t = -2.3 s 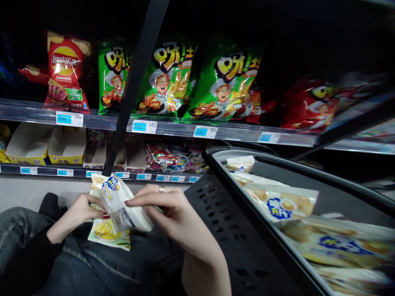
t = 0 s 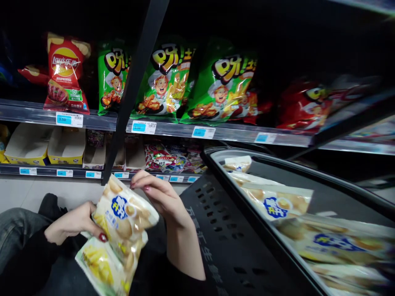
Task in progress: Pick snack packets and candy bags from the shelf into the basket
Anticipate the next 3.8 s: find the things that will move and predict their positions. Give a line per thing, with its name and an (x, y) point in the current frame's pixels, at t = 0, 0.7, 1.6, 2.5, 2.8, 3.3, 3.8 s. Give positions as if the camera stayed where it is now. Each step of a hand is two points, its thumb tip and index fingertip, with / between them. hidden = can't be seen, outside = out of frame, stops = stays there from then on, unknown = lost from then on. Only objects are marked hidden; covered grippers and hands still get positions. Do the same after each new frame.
cream potato-stick snack packet: (125, 212) (124, 201) (115, 193) (119, 191) (125, 202) (132, 214) (111, 205)
cream potato-stick snack packet: (108, 261) (110, 236) (110, 233) (112, 231) (108, 249) (103, 203) (91, 179)
left hand: (107, 242)/(117, 223) (108, 229)/(109, 214) (108, 211)/(108, 211) (111, 210)/(112, 209) (110, 222)/(113, 219) (101, 200)/(102, 208) (106, 202)/(105, 193)
right hand: (142, 189)/(132, 188) (137, 178)/(142, 179) (134, 177)/(134, 179) (141, 178)/(140, 179) (148, 183)/(140, 186) (143, 188)/(141, 190) (115, 180)/(118, 170)

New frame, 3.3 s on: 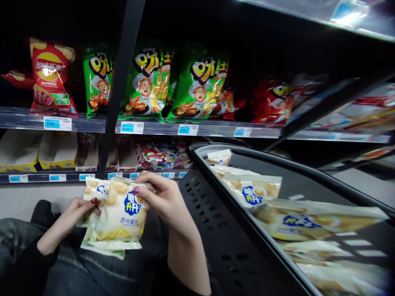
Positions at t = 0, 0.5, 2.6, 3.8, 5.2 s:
cream potato-stick snack packet: (122, 214) (104, 207) (90, 194) (84, 201) (90, 225)
cream potato-stick snack packet: (96, 206) (83, 182) hidden hidden hidden
left hand: (94, 202)/(96, 211) (98, 204)/(98, 195) (97, 205)/(96, 191) (87, 204)/(91, 186) (99, 205)/(100, 204)
right hand: (131, 187)/(130, 189) (107, 181)/(110, 172) (96, 179)/(99, 180) (101, 178)/(97, 178) (122, 170)/(118, 175)

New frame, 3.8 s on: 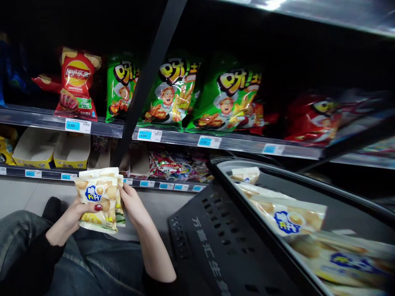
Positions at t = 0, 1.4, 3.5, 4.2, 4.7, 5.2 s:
cream potato-stick snack packet: (98, 204) (102, 228) hidden hidden hidden hidden
cream potato-stick snack packet: hidden hidden hidden hidden (143, 184) (121, 190)
cream potato-stick snack packet: (119, 201) (121, 194) (114, 204) (103, 207) (95, 195) (105, 217)
left hand: (101, 207)/(104, 190) (112, 209)/(113, 208) (88, 194)/(105, 201) (100, 206)/(101, 200) (95, 189)/(88, 176) (102, 197)/(108, 196)
right hand: (115, 182)/(111, 182) (139, 177)/(134, 181) (132, 179)/(132, 188) (122, 184)/(118, 182) (158, 177)/(158, 173) (134, 179)/(137, 179)

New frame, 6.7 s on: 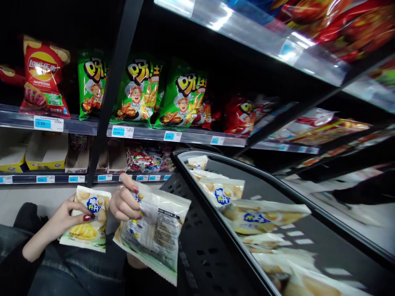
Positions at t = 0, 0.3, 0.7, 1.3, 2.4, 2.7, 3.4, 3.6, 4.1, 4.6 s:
cream potato-stick snack packet: hidden hidden hidden hidden (81, 228) (81, 232) (82, 216) stops
cream potato-stick snack packet: hidden (152, 209) (136, 231) hidden hidden hidden hidden hidden hidden hidden
cream potato-stick snack packet: (87, 219) (87, 219) (88, 208) (76, 204) (100, 189) (97, 188) (127, 202) (143, 211) (144, 208) (149, 208)
left hand: (91, 216)/(93, 216) (90, 215)/(92, 216) (77, 198)/(88, 206) (72, 200)/(70, 195) (76, 204)/(82, 195) (91, 210)/(94, 199) (88, 207)/(91, 204) (85, 202)/(88, 199) stops

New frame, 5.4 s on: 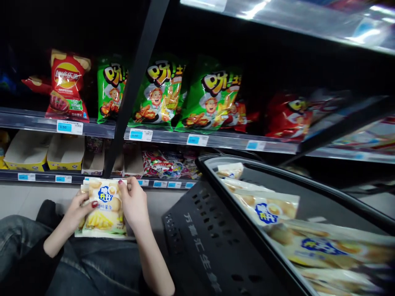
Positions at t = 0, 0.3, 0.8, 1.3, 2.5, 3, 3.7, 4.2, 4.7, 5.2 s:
cream potato-stick snack packet: hidden hidden hidden (99, 208) (92, 204) (96, 210) (98, 214) (93, 208) (88, 201) (87, 202)
cream potato-stick snack packet: hidden hidden hidden (110, 197) (167, 193) (140, 197) (112, 202) (109, 198) (106, 194) (106, 193)
cream potato-stick snack packet: (104, 207) (96, 201) (90, 198) (83, 198) (77, 192) (74, 207) (83, 196) (89, 198) (153, 199) (153, 186)
left hand: (95, 198)/(100, 196) (95, 195)/(93, 189) (89, 192)/(87, 186) (82, 192)/(80, 185) (77, 189)/(80, 181) (72, 197)/(70, 192) (83, 190)/(84, 184) (89, 192)/(86, 189) (86, 188)/(85, 183) (87, 188)/(85, 183)
right hand: (121, 181)/(122, 187) (107, 189)/(109, 188) (96, 197)/(98, 195) (108, 186)/(106, 185) (146, 177)/(143, 177) unknown

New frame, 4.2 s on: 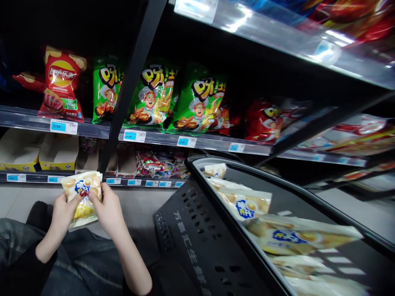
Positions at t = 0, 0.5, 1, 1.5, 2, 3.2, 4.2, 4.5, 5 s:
cream potato-stick snack packet: (87, 208) (81, 202) (81, 203) (79, 200) (74, 209) (80, 204) (83, 213) (107, 186) (169, 225)
cream potato-stick snack packet: (103, 198) (100, 194) (100, 193) (98, 192) (93, 195) hidden hidden (78, 196) (83, 196)
cream potato-stick snack packet: (83, 198) (146, 198) (146, 185) (160, 204) (110, 191) hidden hidden hidden hidden
left hand: (83, 193)/(80, 189) (80, 188)/(79, 183) (81, 189)/(78, 183) (78, 187)/(77, 179) (72, 195)/(76, 184) (79, 189)/(80, 183) unknown
right hand: (90, 192)/(94, 190) (128, 180)/(122, 188) (129, 176)/(126, 182) (135, 192)/(129, 199) (101, 180)/(90, 189) (87, 197)/(86, 190) (94, 198)/(91, 190) (116, 183)/(115, 177) (137, 184)/(126, 192)

